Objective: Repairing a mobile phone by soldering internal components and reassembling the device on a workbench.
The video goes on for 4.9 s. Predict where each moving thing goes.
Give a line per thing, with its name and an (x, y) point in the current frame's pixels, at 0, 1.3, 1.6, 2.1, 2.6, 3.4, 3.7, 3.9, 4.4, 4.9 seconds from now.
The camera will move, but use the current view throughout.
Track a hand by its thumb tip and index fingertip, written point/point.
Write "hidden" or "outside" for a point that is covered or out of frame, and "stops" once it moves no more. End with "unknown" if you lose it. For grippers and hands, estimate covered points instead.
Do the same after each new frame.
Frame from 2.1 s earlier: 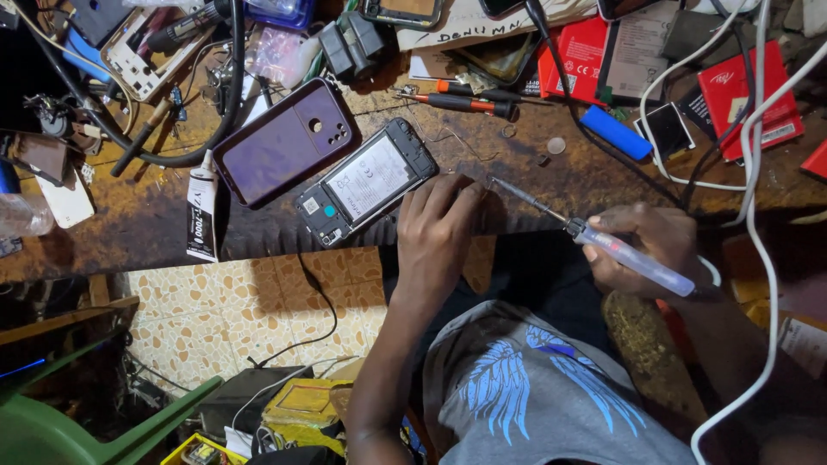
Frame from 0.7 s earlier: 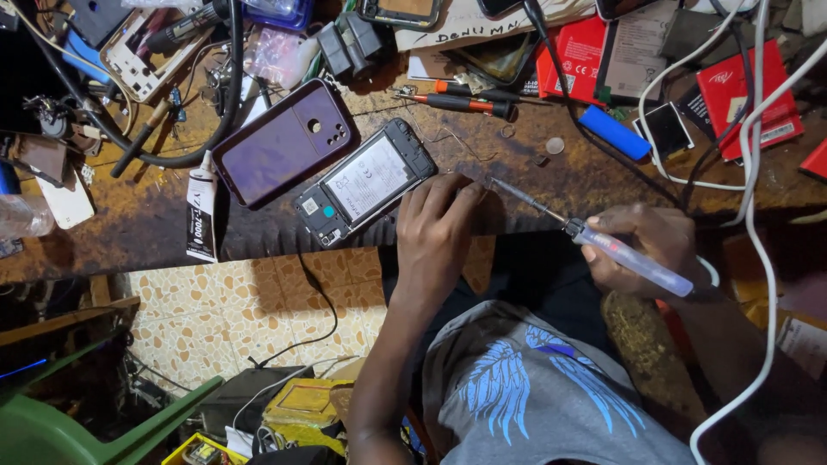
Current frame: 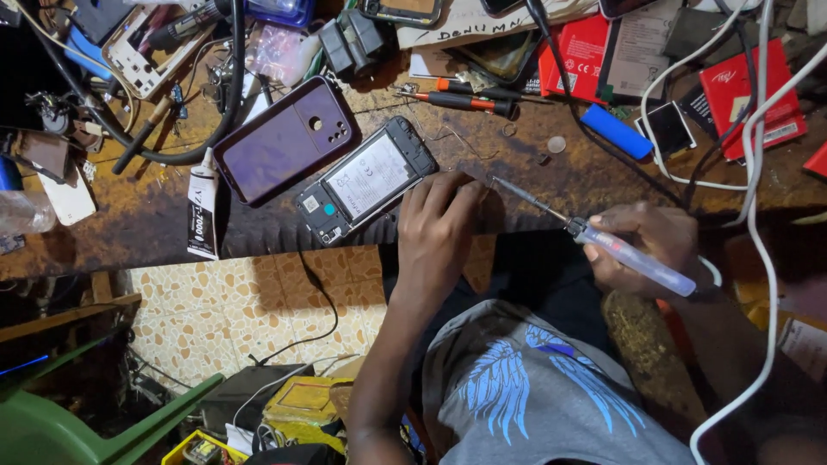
soldering iron with translucent handle: (593, 235) (593, 235) (593, 235) (593, 235) (596, 234) (575, 241) (557, 266) (549, 270) (505, 288) (454, 278)
tiny phone component with thin wires: (490, 183) (490, 183) (490, 181) (490, 182) (486, 188) (520, 304) (515, 325) (504, 332) (476, 342) (428, 317)
left hand: (465, 200)/(479, 190) (467, 195)/(479, 187) (467, 199)/(479, 186) (470, 197)/(479, 188) (471, 199)/(475, 194) (515, 312)/(517, 308) (511, 332)/(510, 329) (503, 348)/(501, 341) (473, 351)/(470, 345) (415, 325)/(425, 321)
right hand: (588, 245)/(600, 220) (589, 246)/(600, 220) (587, 246)/(601, 222) (589, 246)/(601, 221) (592, 244)/(603, 217) (551, 304)/(592, 282) (541, 330)/(575, 316) (522, 319)/(553, 321) (484, 342)/(513, 337) (445, 321)/(454, 320)

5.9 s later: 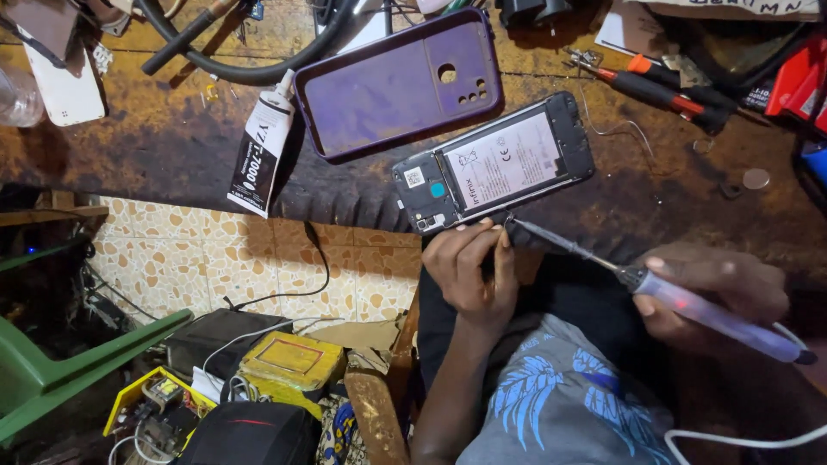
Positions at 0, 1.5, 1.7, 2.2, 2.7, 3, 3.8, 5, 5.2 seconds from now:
right hand: (636, 290)/(658, 265) (630, 290)/(655, 268) (632, 288)/(653, 269) (628, 289)/(650, 269) (625, 291)/(649, 269) (626, 289)/(648, 270) (629, 292)/(648, 265) (622, 283)/(640, 262) (622, 286)/(641, 264)

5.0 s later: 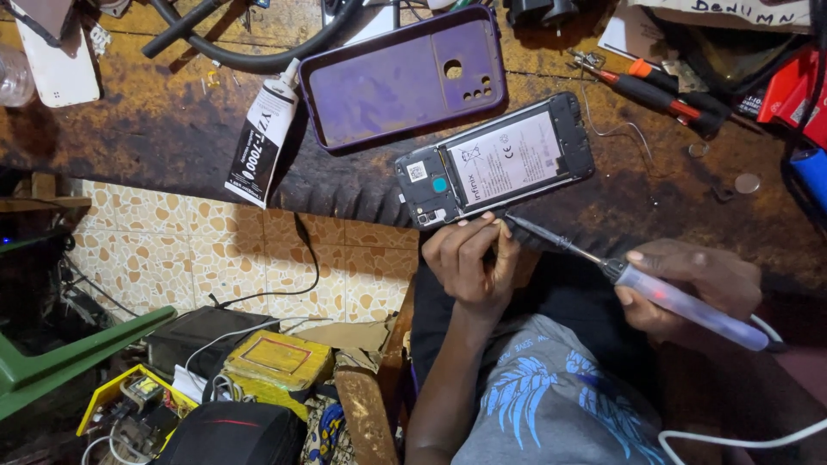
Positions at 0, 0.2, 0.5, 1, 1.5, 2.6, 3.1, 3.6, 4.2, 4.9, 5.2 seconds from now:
soldering iron with translucent handle: (631, 278) (631, 277) (632, 278) (679, 278) (623, 339) (592, 328) (583, 323) (573, 320) (572, 323) (567, 320) (565, 310)
left hand: (504, 222)/(497, 228) (504, 222)/(497, 227) (505, 222)/(498, 227) (510, 233)/(500, 228) (663, 455)/(635, 383) (581, 360)/(586, 344) (574, 350)/(574, 341) (563, 342)/(566, 336) (562, 347)/(571, 334) (545, 340)/(560, 351) (536, 325)/(564, 346)
right hand: (616, 280)/(634, 261) (616, 284)/(635, 262) (617, 281)/(635, 262) (678, 294)/(693, 258) (600, 356)/(622, 326) (769, 197)/(775, 194) (687, 256)/(696, 265) (677, 237)/(680, 226) (672, 233)/(670, 223) (647, 261)/(645, 256) (684, 235)/(676, 233)

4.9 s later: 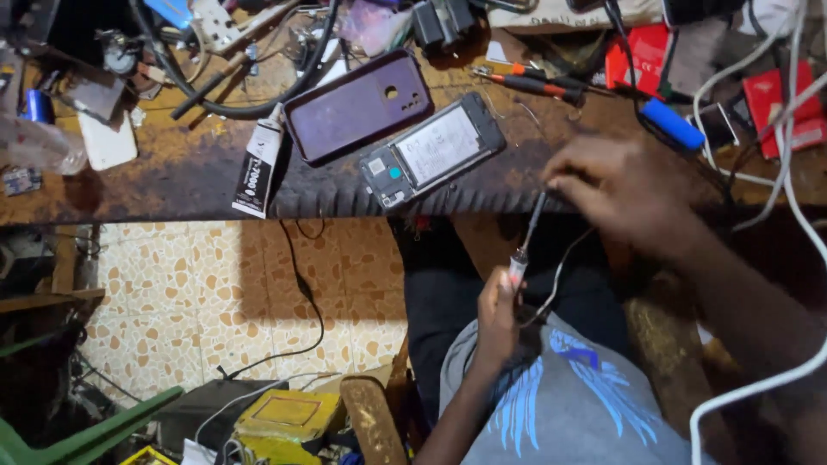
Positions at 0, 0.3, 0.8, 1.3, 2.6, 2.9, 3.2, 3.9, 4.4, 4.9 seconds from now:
soldering iron with translucent handle: (518, 262) (519, 260) (519, 263) (519, 259) (521, 264) (531, 267) (574, 230) (599, 164) (564, 211) (553, 215)
left hand: (502, 277)/(522, 295) (497, 275)/(528, 294) (496, 274)/(531, 291) (508, 278)/(516, 285) (530, 281)/(515, 284) (534, 295)/(533, 284) (589, 263)/(580, 257) (572, 229)/(539, 193) (442, 192)/(437, 188) (441, 190)/(437, 185)
right hand: (548, 182)/(547, 180) (570, 160)/(564, 160) (551, 186)/(547, 185) (566, 163)/(563, 161) (580, 144)/(578, 141) (613, 114)/(613, 104) (632, 359)/(621, 360) (649, 204)/(626, 164) (567, 234)/(576, 204) (553, 231)/(563, 206)

